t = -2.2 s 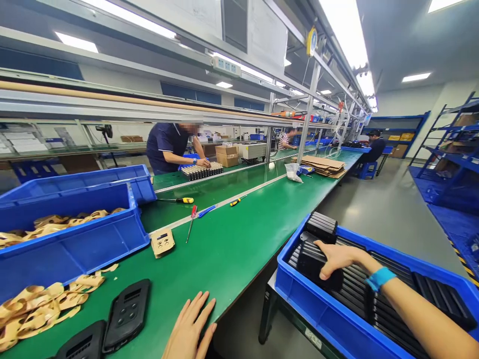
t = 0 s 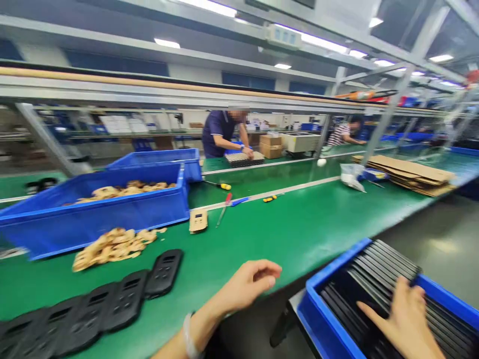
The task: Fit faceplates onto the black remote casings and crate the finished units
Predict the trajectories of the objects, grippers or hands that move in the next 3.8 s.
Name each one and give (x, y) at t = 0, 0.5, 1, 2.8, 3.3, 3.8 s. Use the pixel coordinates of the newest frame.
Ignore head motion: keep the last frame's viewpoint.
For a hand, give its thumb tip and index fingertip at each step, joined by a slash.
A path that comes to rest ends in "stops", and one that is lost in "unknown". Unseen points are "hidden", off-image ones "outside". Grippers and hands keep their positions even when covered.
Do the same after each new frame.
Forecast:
black adhesive faceplate: (198, 219) (198, 219) (198, 219) (150, 346) (160, 312) (167, 288)
left hand: (281, 280)/(285, 272) outside (142, 318)/(139, 288) (93, 357)/(135, 328) unknown

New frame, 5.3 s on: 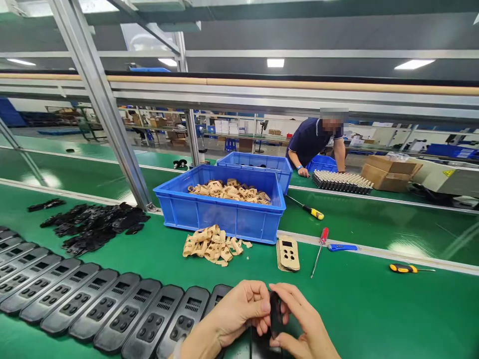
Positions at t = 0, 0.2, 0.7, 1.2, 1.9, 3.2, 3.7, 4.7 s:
black remote casing: (263, 342) (263, 342) (263, 342) (263, 342) (268, 325) (277, 298) stops
black adhesive faceplate: (275, 317) (279, 309) (329, 267) (290, 283) (318, 274) (281, 296) stops
tan backing paper: hidden (274, 307) (307, 275) (274, 305) (246, 273) stops
left hand: (272, 303)/(265, 307) (275, 298)/(271, 305) (239, 261)/(238, 241) (267, 298)/(286, 286) outside/(275, 277) (270, 290)/(275, 277) (272, 291)/(276, 279) (274, 292)/(277, 277)
right hand: (271, 337)/(269, 289) (274, 333)/(275, 285) (343, 268)/(323, 253) (295, 290)/(283, 270) (342, 267)/(315, 258) (293, 289)/(292, 269) (291, 291)/(289, 270) (290, 293)/(289, 272)

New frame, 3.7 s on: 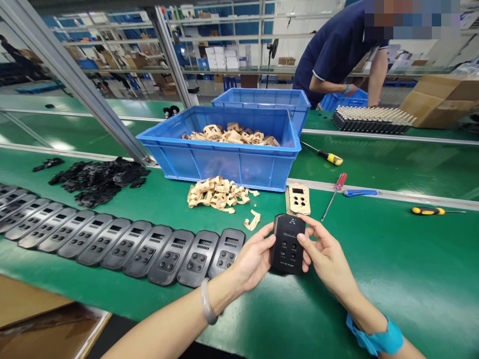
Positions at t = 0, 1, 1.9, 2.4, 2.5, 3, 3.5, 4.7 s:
black remote casing: (286, 245) (288, 244) (292, 243) (295, 245) (296, 246) (358, 233) (369, 239) (369, 239)
black adhesive faceplate: (288, 243) (290, 243) (293, 242) (295, 244) (296, 245) (357, 230) (369, 237) (369, 237)
black adhesive faceplate: (299, 198) (299, 198) (299, 198) (299, 198) (299, 198) (299, 198) (300, 200) (337, 217)
tan backing paper: (299, 198) (299, 198) (299, 198) (299, 198) (299, 198) (299, 198) (300, 200) (290, 230)
left hand: (279, 235)/(284, 224) (282, 236)/(285, 222) (296, 252)/(288, 224) (292, 244)/(288, 230) (289, 243)/(286, 231) (293, 267)/(290, 225) (280, 245)/(282, 224) (275, 227)/(265, 231)
right hand: (300, 235)/(298, 216) (298, 236)/(298, 217) (297, 233)/(296, 220) (296, 234)/(304, 226) (296, 236)/(302, 226) (343, 231)/(353, 214) (304, 216)/(292, 208) (343, 222)/(327, 203)

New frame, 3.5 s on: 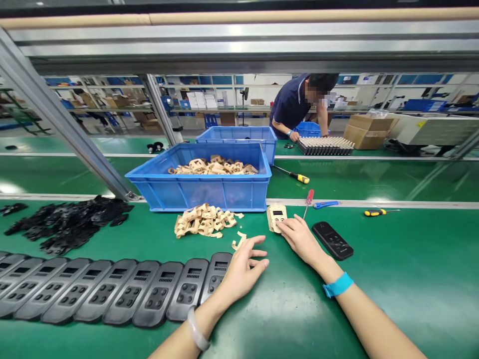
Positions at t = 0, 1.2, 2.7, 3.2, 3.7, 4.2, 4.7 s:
black remote casing: (216, 277) (216, 277) (267, 254) (270, 257) stops
black adhesive faceplate: (278, 216) (304, 225) (295, 245) (272, 255) stops
tan backing paper: (278, 216) (270, 242) hidden hidden hidden hidden hidden
left hand: (266, 260)/(266, 240) (257, 242)/(251, 248) (262, 247)/(265, 237) (263, 248)/(268, 239) (268, 254)/(269, 240) (272, 259)/(270, 240) (273, 259)/(268, 240)
right hand: (284, 231)/(273, 225) (309, 229)/(297, 216) (297, 229)/(284, 224) (279, 245)/(276, 231) (277, 247)/(276, 232) (276, 249)/(273, 237) (276, 247)/(274, 236)

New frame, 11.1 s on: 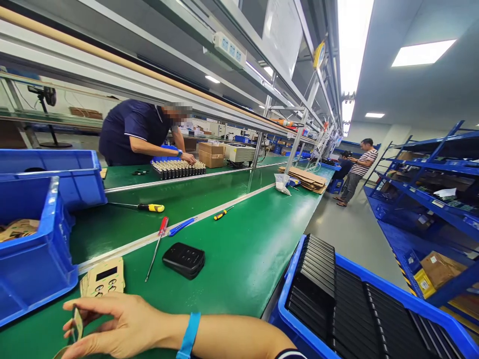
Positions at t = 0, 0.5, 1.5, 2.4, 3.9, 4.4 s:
black adhesive faceplate: (76, 325) outside (120, 336) (115, 318) outside outside
tan backing paper: (73, 334) outside hidden hidden hidden hidden
right hand: outside/(56, 313) (71, 352)/(35, 356) (109, 303)/(69, 336) (97, 319)/(105, 298) (77, 353)/(86, 337) (69, 358)/(86, 334)

